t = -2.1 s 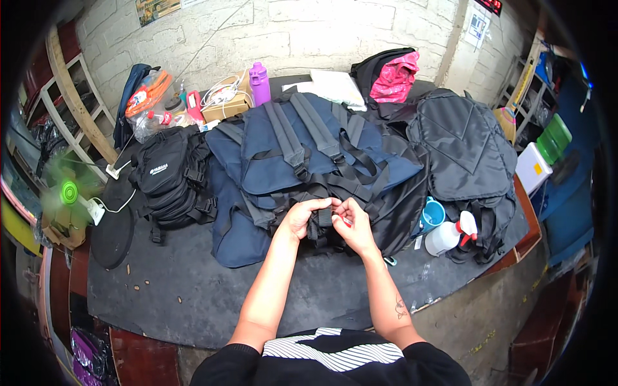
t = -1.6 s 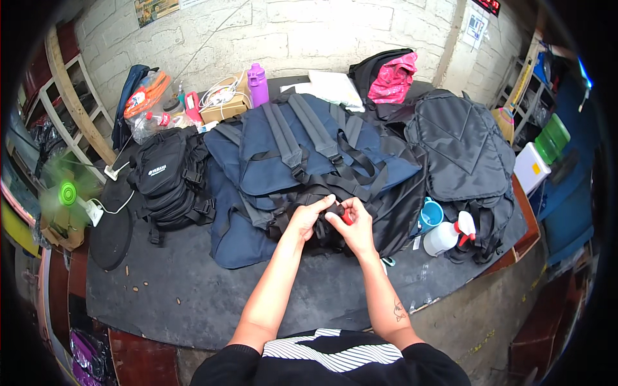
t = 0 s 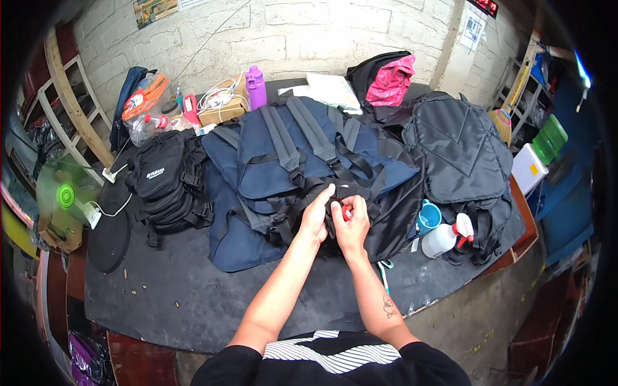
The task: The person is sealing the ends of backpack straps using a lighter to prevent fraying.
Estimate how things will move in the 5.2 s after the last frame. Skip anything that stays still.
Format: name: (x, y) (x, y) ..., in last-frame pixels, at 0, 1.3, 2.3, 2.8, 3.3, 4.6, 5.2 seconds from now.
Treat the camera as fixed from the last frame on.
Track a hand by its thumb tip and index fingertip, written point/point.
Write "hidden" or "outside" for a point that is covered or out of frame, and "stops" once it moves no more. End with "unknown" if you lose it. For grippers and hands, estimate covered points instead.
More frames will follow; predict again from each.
red lighter: (347, 212) (343, 290) stops
teal thread snips: (385, 263) (383, 265) (354, 225) (351, 221) (364, 213) (340, 225) (346, 265)
bunch of black backpack straps: (327, 212) (321, 235) (321, 234) (320, 232) (321, 230) (318, 227) (305, 226)
left hand: (330, 186)/(343, 188) (330, 216)/(328, 215) (327, 213)/(331, 218) (327, 210)/(327, 217) (327, 212)/(330, 217) (316, 202)/(335, 205) (305, 211)/(322, 213)
right hand: (336, 205)/(346, 206) (381, 270)/(385, 266) (362, 232)/(364, 218) (356, 228)/(359, 217) (352, 223)/(362, 209) (332, 222)/(338, 220) (340, 270)/(349, 260)

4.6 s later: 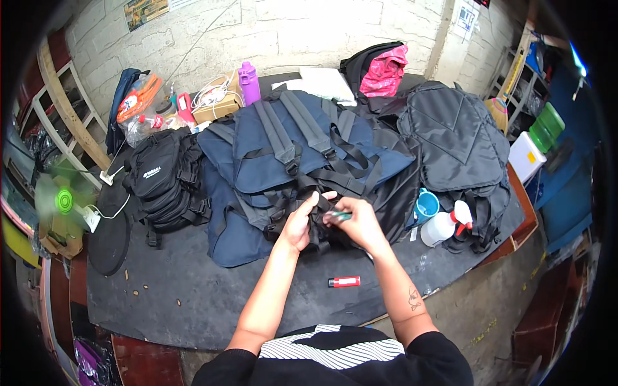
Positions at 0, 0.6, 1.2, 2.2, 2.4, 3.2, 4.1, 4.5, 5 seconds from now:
red lighter: (344, 282) (344, 282) (344, 265) (355, 201) (348, 203) (344, 212) (348, 205) (349, 202) (345, 209)
teal thread snips: (339, 215) (347, 254) (349, 264) stops
bunch of black backpack straps: (318, 218) (304, 218) (314, 216) (323, 213) (320, 215) (316, 208) (314, 209) (316, 211) (318, 212)
left hand: (315, 193)/(334, 195) (303, 202)/(321, 204) (306, 212)/(327, 191) (319, 196)/(326, 201) (316, 191)/(326, 200) (317, 187)/(325, 192) (317, 187)/(326, 189) (317, 187)/(323, 190) (322, 192)/(326, 194)
right hand: (331, 212)/(337, 210) (340, 261)/(349, 251) (339, 271)/(342, 264) (332, 197)/(340, 205) (326, 198)/(337, 205) (330, 206)/(340, 206) (329, 202)/(340, 199) (334, 202)/(332, 204) (334, 204)/(343, 204)

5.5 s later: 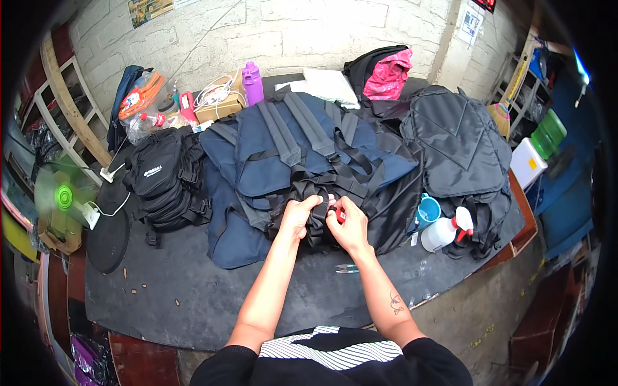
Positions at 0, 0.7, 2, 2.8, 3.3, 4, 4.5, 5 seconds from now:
red lighter: (340, 215) (370, 195) (339, 213) (338, 215) (339, 209) (340, 217) (337, 216) (342, 203)
right hand: (332, 212)/(339, 208) (366, 196)/(373, 191) (326, 208)/(333, 206) (328, 210)/(333, 209) (328, 208)/(332, 211) (329, 212)/(335, 209) (326, 212)/(334, 207) (329, 206)/(334, 208)

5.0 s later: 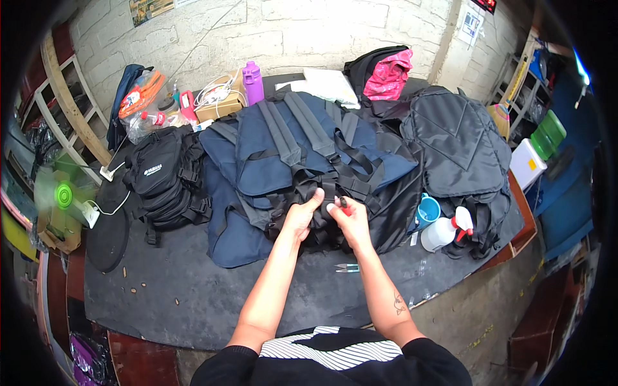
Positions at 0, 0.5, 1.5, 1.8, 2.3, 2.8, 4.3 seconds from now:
red lighter: (343, 203) (350, 200) (330, 287) stops
teal thread snips: (349, 267) (349, 267) (365, 245) (350, 223) (344, 220) (343, 220) (337, 215)
left hand: (322, 192)/(327, 197) (328, 197)/(328, 199) (333, 216)/(331, 200) (333, 218)/(332, 201) (331, 216)/(330, 201) (332, 215)/(330, 200) (320, 206)/(326, 198)
right hand: (330, 206)/(335, 207) (337, 200)/(342, 202) (360, 249)/(364, 231) (348, 226)/(351, 211) (344, 222)/(346, 210) (346, 221)/(347, 209) (338, 220)/(344, 215)

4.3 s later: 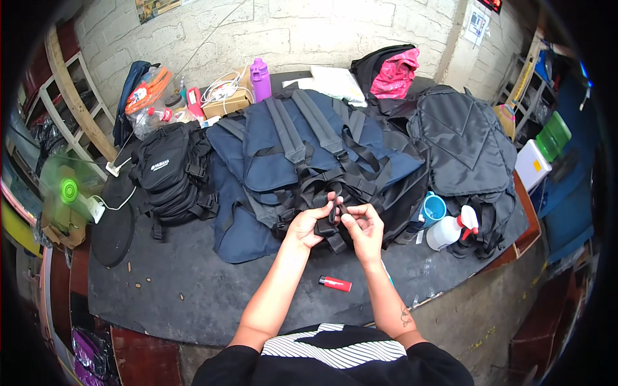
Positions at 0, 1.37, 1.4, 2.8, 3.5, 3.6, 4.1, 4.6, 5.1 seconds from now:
red lighter: (335, 284) (337, 259) (343, 254) (354, 217) (351, 209) (355, 209) (360, 210) (347, 214) (345, 217)
teal thread snips: (345, 211) hidden hidden (349, 274) stops
bunch of black backpack straps: (328, 220) (329, 210) (328, 210) (333, 208) (329, 208) (331, 208) (333, 213) (325, 214) (323, 214)
left hand: (327, 202)/(333, 195) (336, 197)/(340, 192) (334, 196)/(339, 191) (334, 196)/(342, 192) (334, 189)/(344, 198) (331, 186)/(343, 197) (333, 190)/(336, 198) stops
right hand: (345, 216)/(350, 211) (333, 269)/(338, 256) (336, 261)/(342, 248) (346, 209)/(353, 208) (330, 214)/(337, 207) (332, 214)/(340, 204) (339, 206)/(347, 206) (338, 210)/(344, 206) (337, 212)/(344, 207)

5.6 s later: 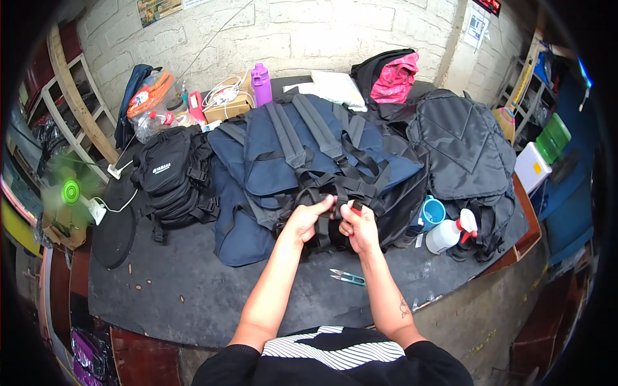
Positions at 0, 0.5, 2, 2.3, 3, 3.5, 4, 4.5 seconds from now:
red lighter: (356, 208) (349, 219) hidden hidden hidden (358, 215) (364, 212) (327, 196)
bunch of black backpack straps: (326, 218) (328, 217) (329, 216) (322, 215) (321, 216) (331, 216) (331, 218) (311, 202)
right hand: (343, 206)/(345, 212) (338, 212)/(348, 211) (346, 216)/(345, 216) (334, 220)/(338, 217) (332, 220)/(335, 214) (341, 211)/(341, 210) (349, 207)/(349, 205) (306, 210)/(312, 176)

